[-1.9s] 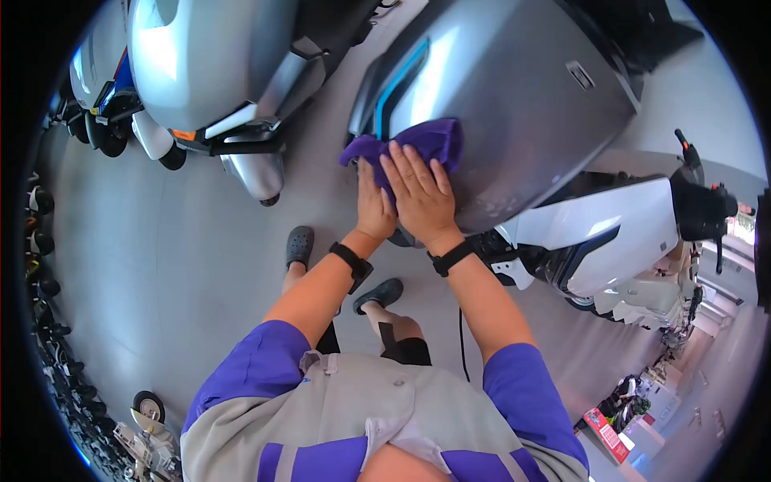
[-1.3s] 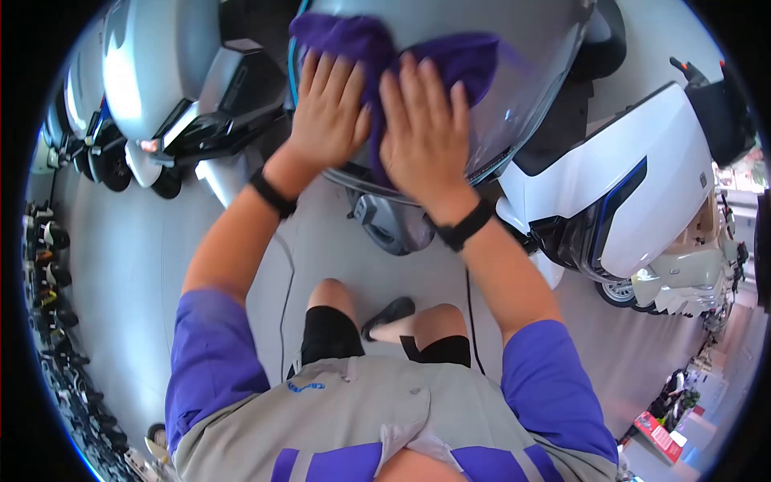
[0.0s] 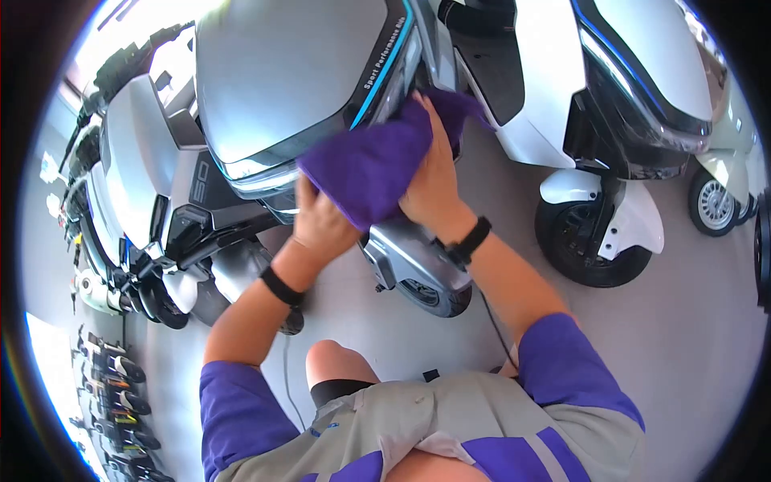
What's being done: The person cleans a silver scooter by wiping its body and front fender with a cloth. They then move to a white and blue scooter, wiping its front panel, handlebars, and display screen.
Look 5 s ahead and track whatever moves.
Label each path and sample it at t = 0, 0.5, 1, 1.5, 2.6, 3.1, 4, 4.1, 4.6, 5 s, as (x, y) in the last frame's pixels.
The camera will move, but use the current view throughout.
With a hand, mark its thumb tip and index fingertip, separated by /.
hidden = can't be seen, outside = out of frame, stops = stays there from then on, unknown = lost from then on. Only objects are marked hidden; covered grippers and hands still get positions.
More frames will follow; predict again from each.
purple cloth: (376, 157) (340, 209) (326, 215) (223, 190) (391, 219) (411, 217) (418, 230) (390, 224) (455, 274) (382, 257)
left hand: (364, 209)/(376, 179) (342, 237)/(332, 209) (344, 242)/(320, 211) (249, 188)/(230, 165) (419, 246)/(403, 222) (414, 245)/(407, 237) (421, 264)/(417, 252) (403, 253)/(394, 237) (445, 303)/(448, 290) (413, 284)/(397, 260)
right hand: (387, 153)/(398, 112) (359, 220)/(348, 199) (346, 221)/(328, 202) (247, 216)/(215, 206) (410, 209)/(407, 195) (422, 254)/(420, 222) (442, 249)/(437, 230) (412, 233)/(407, 208) (470, 274)/(457, 255) (399, 267)/(385, 256)

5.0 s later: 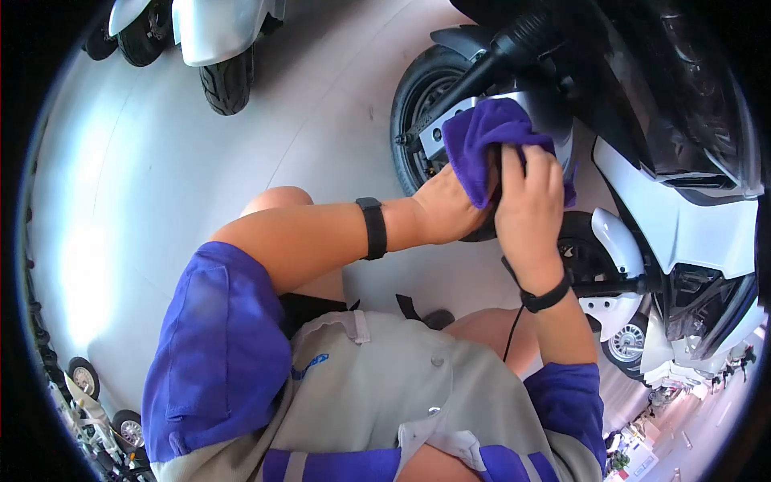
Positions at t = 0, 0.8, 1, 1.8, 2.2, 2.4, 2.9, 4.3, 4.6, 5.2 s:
purple cloth: (494, 137) (534, 153) (517, 181) (545, 193) (566, 191) (555, 171) (554, 145) (621, 326) (639, 307) (629, 312)
left hand: (491, 201)/(506, 160) (505, 214)/(535, 182) (489, 236)/(528, 231) (515, 224)/(549, 192) (544, 216)/(571, 199) (550, 172)/(577, 169) (544, 151)/(572, 138) (606, 318)/(617, 321) (606, 314)/(621, 312) (624, 314)/(639, 316)
right hand: (509, 175)/(509, 146) (535, 193)/(550, 170) (522, 241)/(550, 224) (523, 236)/(562, 206) (571, 208)/(587, 191) (560, 204)/(567, 166) (571, 152)/(572, 131) (626, 330)/(631, 327) (635, 318)/(643, 312) (647, 303)/(639, 293)

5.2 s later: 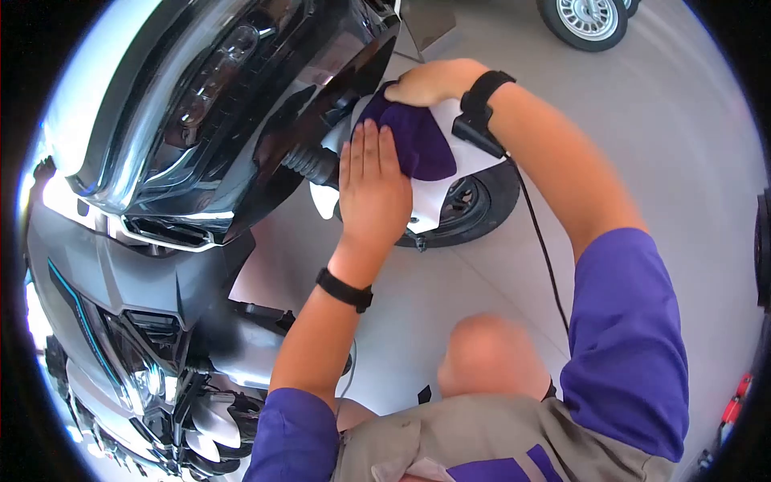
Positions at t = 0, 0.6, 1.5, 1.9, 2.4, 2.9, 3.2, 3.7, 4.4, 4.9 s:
purple cloth: (410, 133) (459, 157) (370, 184) (391, 183) (380, 212) (334, 203) (330, 237) (334, 208) (325, 193) (226, 239)
left hand: (393, 170)/(388, 130) (427, 238)/(437, 211) (373, 257)/(375, 229) (389, 268)/(392, 247) (362, 248)/(364, 237) (319, 181)/(311, 159) (295, 221)/(290, 209) (309, 192)/(300, 177) (330, 238)/(325, 224) (247, 274)/(242, 252)
right hand: (384, 96)/(402, 92) (465, 178)/(468, 139) (373, 172)/(344, 149) (421, 192)/(398, 170) (381, 197)/(356, 181) (337, 228)/(346, 206) (345, 246)/(356, 231) (345, 233)/(350, 219) (340, 217)/(319, 206) (234, 243)/(208, 250)

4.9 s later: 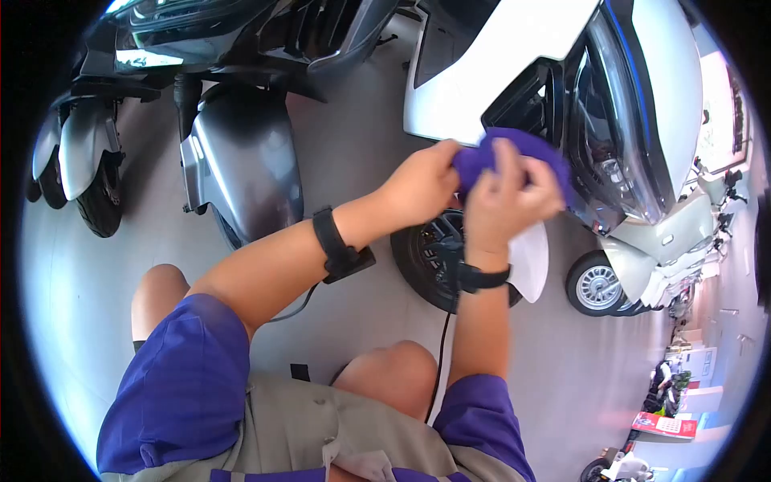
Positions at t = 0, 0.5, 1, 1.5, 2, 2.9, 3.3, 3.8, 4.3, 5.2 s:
purple cloth: (506, 159) (467, 98) (380, 140) (496, 156) (437, 169) (498, 37) (430, 112) (231, 164) (178, 151) (230, 170)
left hand: (447, 168)/(464, 158) (432, 158)/(441, 147) (380, 199)/(380, 196) (447, 201)/(459, 181) (421, 154)/(427, 150) (485, 64)/(480, 28) (421, 158)/(422, 134) (192, 186)/(196, 175) (183, 226)/(187, 218) (198, 214)/(205, 204)
right hand: (498, 164)/(502, 143) (493, 107)/(485, 80) (382, 102)/(384, 98) (538, 161)/(526, 138) (465, 182)/(464, 164) (511, 67)/(515, 30) (447, 132)/(440, 107) (246, 185)/(260, 147) (188, 178)/(172, 161) (228, 198)/(247, 141)

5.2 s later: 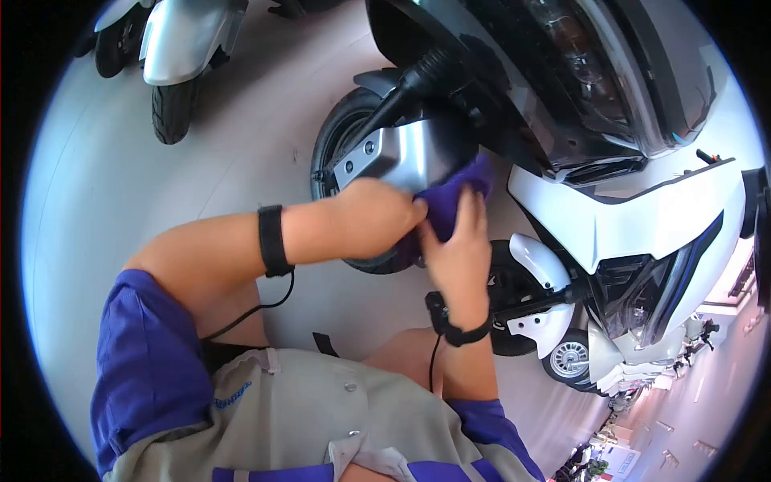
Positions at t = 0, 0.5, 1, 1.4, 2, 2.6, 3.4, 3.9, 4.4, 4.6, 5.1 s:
purple cloth: (446, 202) (434, 189) (430, 156) (446, 243) (470, 290) (439, 202) (446, 200) (589, 198) (443, 5) outside (632, 159)
left hand: (390, 223)/(399, 214) (380, 236)/(389, 231) (371, 184)/(382, 177) (419, 225)/(441, 227) (457, 294)/(465, 284) (437, 211)/(464, 181) (395, 208)/(431, 192) (528, 203)/(574, 200) (382, 3)/outside (399, 9)/outside (570, 163)/(598, 140)
right hand: (422, 220)/(467, 184) (406, 240)/(415, 197) (393, 188)/(405, 152) (462, 238)/(469, 225) (508, 276)/(512, 258) (473, 183)/(487, 168) (433, 224)/(446, 199) (585, 221)/(631, 216) (434, 21)/outside (432, 22)/outside (629, 187)/(661, 162)

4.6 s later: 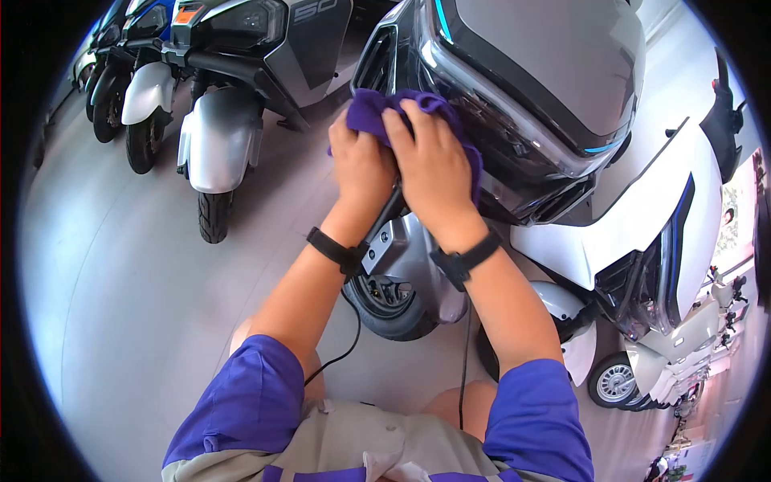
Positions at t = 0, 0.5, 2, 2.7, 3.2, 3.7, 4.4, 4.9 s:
purple cloth: (404, 123) (550, 188) (434, 79) (595, 197) (634, 156) outside outside hidden
left hand: (382, 134)/(379, 106) (505, 211)/(516, 189) (398, 121)/(407, 88) (569, 196)/(580, 188) (599, 147)/(615, 123) outside outside unknown
right hand: (404, 144)/(390, 110) (565, 207)/(572, 179) (439, 99)/(430, 76) (598, 210)/(624, 199) (634, 165)/(664, 153) outside outside outside

